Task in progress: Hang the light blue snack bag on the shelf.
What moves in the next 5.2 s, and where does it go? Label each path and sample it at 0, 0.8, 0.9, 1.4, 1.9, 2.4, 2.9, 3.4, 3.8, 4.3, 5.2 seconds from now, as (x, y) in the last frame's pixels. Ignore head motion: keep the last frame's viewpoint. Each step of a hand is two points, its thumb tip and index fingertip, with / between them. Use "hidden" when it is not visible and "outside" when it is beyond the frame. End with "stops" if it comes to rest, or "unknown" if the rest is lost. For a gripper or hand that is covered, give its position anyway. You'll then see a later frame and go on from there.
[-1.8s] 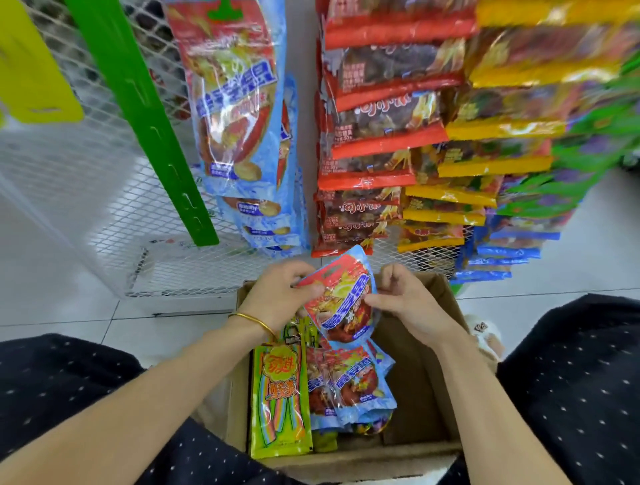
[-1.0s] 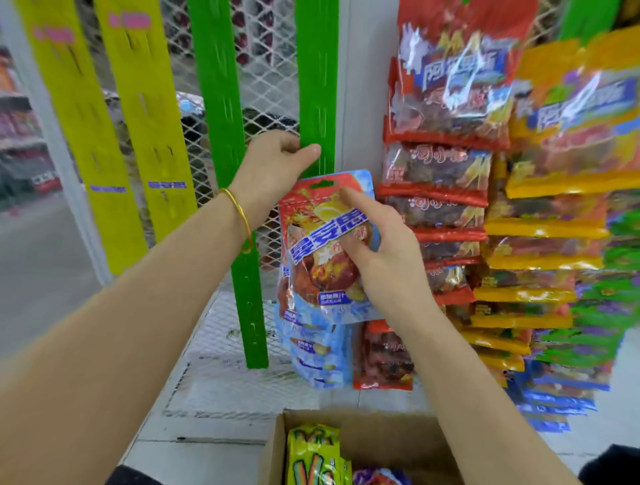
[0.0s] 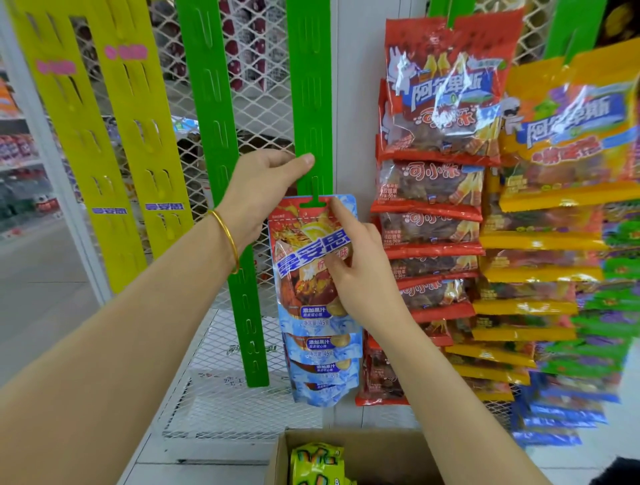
light blue snack bag: (314, 265) (303, 317) stops
light blue snack bag: outside outside outside outside outside outside (339, 261) (309, 190) (311, 206) (312, 214) (302, 222)
left hand: (314, 155)/(312, 171) (387, 475)/(395, 473) (370, 474)/(381, 473) (357, 460)/(371, 458) (361, 466)/(369, 452) (360, 409)/(368, 411) (285, 125)/(271, 121) (312, 94)/(293, 116) (313, 97)/(290, 124) (306, 137)/(290, 113) (358, 474)/(358, 467)
right hand: (332, 250)/(330, 193) (428, 483)/(420, 477) outside outside outside (406, 426)/(433, 416) (353, 220)/(340, 186) (328, 158)/(324, 114) (332, 174)/(331, 133) (338, 208)/(337, 161) outside

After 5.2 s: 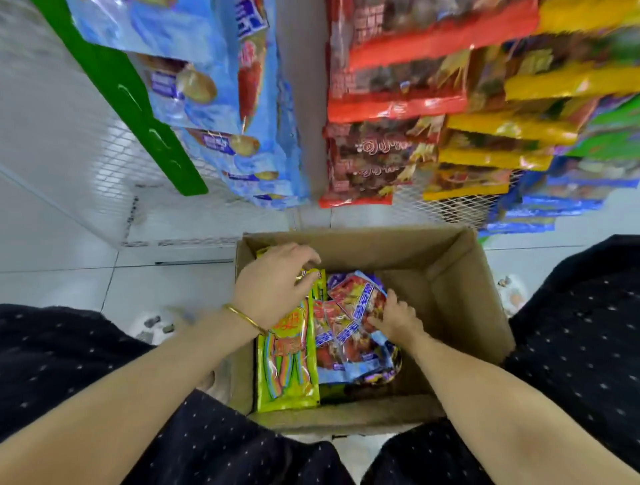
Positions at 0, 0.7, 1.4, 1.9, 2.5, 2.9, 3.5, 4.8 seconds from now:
light blue snack bag: (355, 305) (353, 261) outside outside outside outside outside outside
light blue snack bag: hidden hidden hidden hidden hidden hidden (352, 337) (368, 313)
left hand: (316, 271)/(317, 264) (338, 266)/(331, 253) unknown
right hand: (367, 314)/(394, 291) (371, 296)/(375, 275) unknown

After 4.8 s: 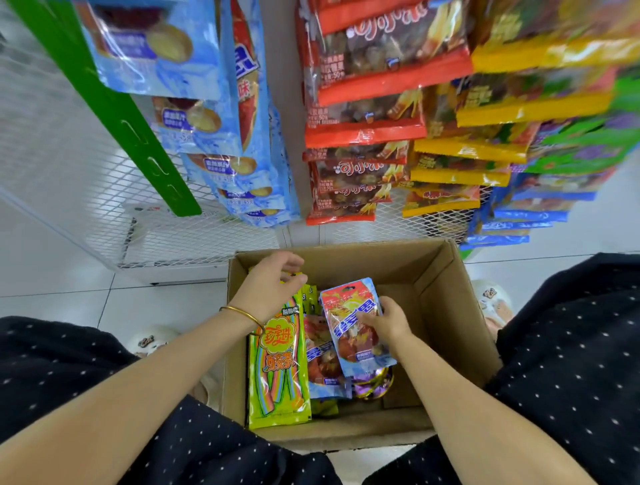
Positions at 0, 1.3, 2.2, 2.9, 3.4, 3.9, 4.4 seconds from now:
light blue snack bag: (322, 360) (322, 360) (322, 360) (322, 360) (327, 358) (346, 307) (301, 222)

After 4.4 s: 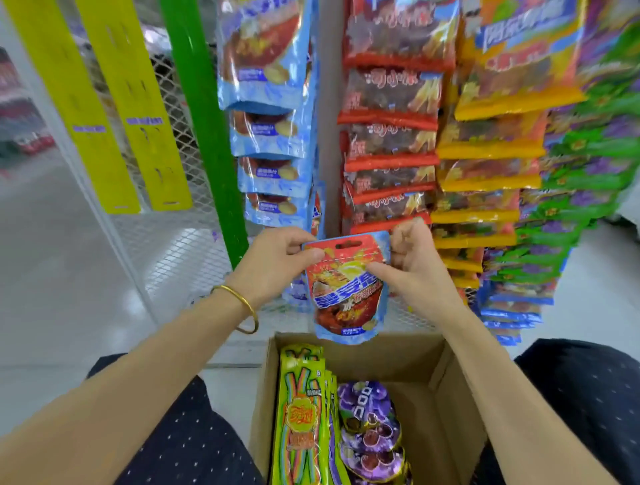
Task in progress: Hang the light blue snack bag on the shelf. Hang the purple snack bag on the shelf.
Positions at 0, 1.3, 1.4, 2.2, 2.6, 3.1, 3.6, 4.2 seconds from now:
light blue snack bag: (347, 287) outside outside outside outside outside hidden hidden
purple snack bag: (366, 410) (366, 410) (366, 410) (366, 410) (366, 410) (366, 410) (342, 409) (328, 410)
cardboard box: (375, 415) (375, 415) (375, 415) (375, 415) (375, 415) (375, 415) (342, 417) (322, 408)
left hand: (322, 252)/(325, 248) outside outside outside outside (223, 233)/(229, 219) (253, 335)/(258, 330) (257, 328)/(263, 323)
right hand: (367, 264)/(391, 251) outside outside outside outside (316, 285)/(310, 282) (340, 401)/(341, 397) (337, 405)/(340, 397)

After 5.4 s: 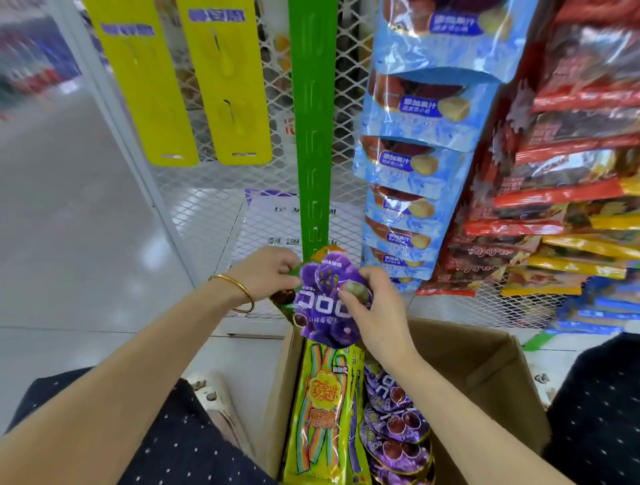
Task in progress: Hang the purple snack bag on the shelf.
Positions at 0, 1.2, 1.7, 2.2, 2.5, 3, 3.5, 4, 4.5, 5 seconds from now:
purple snack bag: (330, 300) (315, 313) (326, 291) (317, 290) (317, 290) (304, 294) (315, 282) stops
purple snack bag: (388, 388) (388, 388) (388, 388) (388, 388) (388, 388) (388, 388) (388, 388) (377, 409) (375, 408) (369, 364)
cardboard box: (410, 410) (410, 410) (410, 410) (400, 419) (400, 421) (403, 436) (399, 436) (395, 448) stops
left hand: (299, 281)/(297, 277) (314, 237)/(306, 247) (313, 251)/(311, 246) (305, 333)/(297, 324) (294, 335)/(289, 320) (280, 352)/(283, 328) (266, 382)/(267, 355) (318, 350)/(311, 326) (317, 351)/(311, 333) (347, 340)/(332, 346)
right hand: (341, 291)/(349, 276) (335, 297)/(321, 264) (376, 329)/(351, 298) (408, 387)/(404, 367) (389, 381)/(382, 362) (320, 330)/(306, 299) (319, 337)/(303, 311) (392, 421)/(400, 394) (384, 404)/(395, 405) (390, 362)/(387, 346)

